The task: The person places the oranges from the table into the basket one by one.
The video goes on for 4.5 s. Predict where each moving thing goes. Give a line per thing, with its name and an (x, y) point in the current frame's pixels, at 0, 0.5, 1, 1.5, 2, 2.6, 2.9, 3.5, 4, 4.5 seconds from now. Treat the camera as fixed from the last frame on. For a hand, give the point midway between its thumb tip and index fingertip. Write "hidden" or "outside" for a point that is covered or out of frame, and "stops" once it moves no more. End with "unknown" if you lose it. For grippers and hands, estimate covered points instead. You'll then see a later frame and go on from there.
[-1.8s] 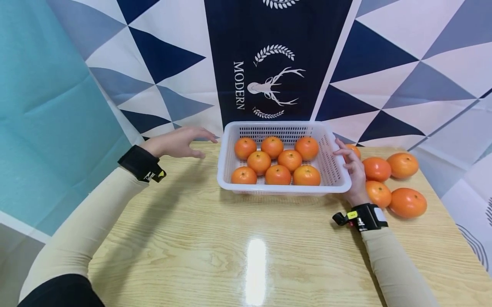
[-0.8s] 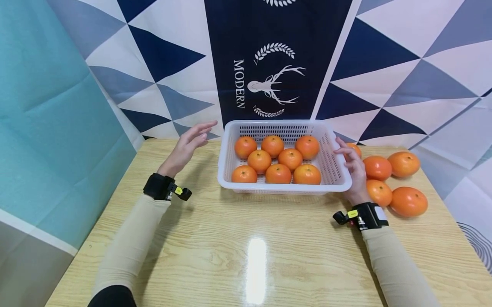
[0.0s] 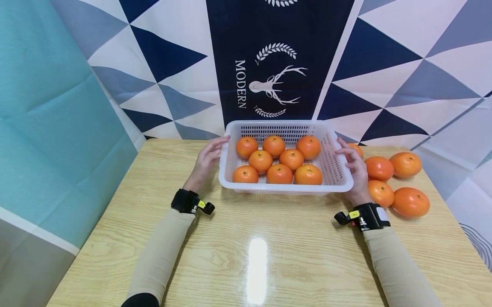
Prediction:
orange: (380, 194) (380, 194) (380, 194) (380, 194) (380, 194) (380, 194) (380, 194) (370, 193) (368, 192) (372, 182)
left hand: (231, 145) (232, 153) (235, 158) stops
right hand: (351, 158) (351, 159) (350, 158) (350, 148) (376, 135) (381, 183) (376, 188) (372, 192) (368, 193) (373, 182)

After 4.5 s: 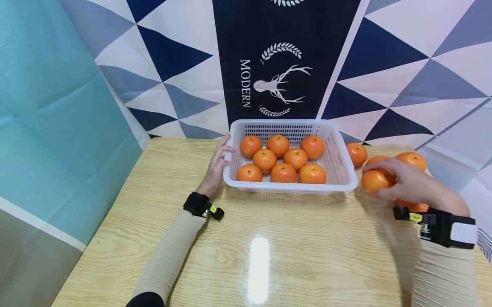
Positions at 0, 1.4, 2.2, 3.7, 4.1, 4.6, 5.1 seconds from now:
orange: (377, 182) (351, 137) (301, 124) (295, 132) stops
right hand: (377, 182) (354, 139) (304, 125) (298, 129) (300, 121) (315, 117) (345, 113)

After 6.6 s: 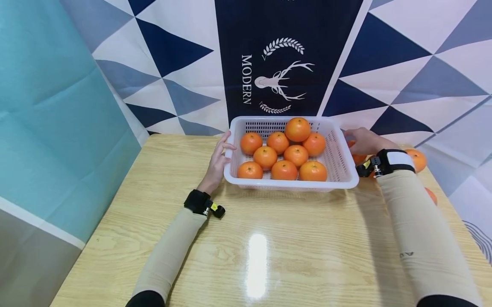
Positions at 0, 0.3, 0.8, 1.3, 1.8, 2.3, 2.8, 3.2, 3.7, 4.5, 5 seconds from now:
orange: (356, 152) (356, 151) (356, 151) (356, 150) (357, 147) (363, 128) (350, 122) (322, 118) (290, 117) (269, 120) (266, 121)

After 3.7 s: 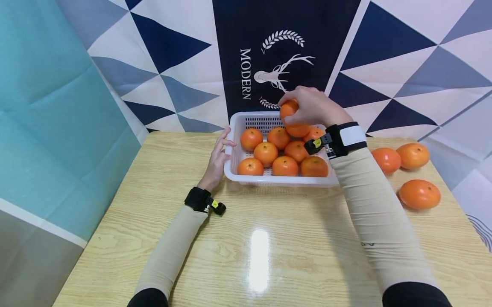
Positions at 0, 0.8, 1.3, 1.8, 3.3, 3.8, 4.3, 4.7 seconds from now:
orange: (291, 113) (269, 116) (265, 116) (265, 123) stops
right hand: (290, 112) (270, 118) (266, 117) (265, 123) (264, 119) (268, 114) (287, 111) (309, 107)

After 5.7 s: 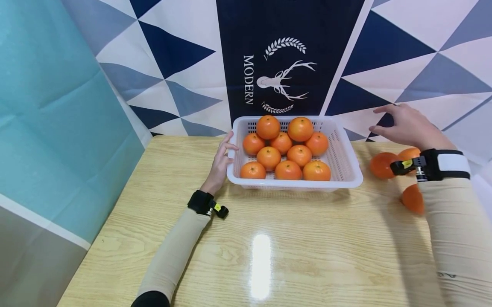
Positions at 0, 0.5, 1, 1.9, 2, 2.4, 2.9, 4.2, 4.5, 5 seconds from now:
orange: (385, 165) (385, 165) (385, 165) (383, 166) (383, 166) (383, 152) (380, 138) (338, 121) (321, 125) (283, 129)
right hand: (382, 120) (383, 149) (382, 159) (379, 164) (379, 164) (381, 150) (380, 136) (339, 121) (322, 125) (283, 129)

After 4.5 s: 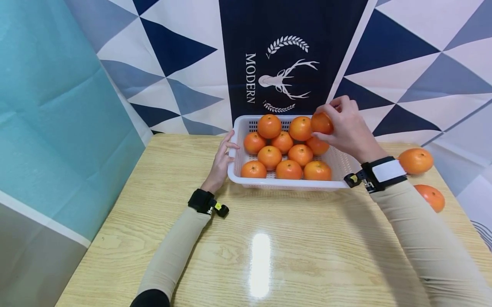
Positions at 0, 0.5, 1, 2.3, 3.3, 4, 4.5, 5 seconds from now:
orange: (323, 125) (285, 128) (259, 135) (286, 148) stops
right hand: (324, 125) (285, 129) (259, 136) (286, 153) (295, 135) (335, 127) (373, 131) (395, 134)

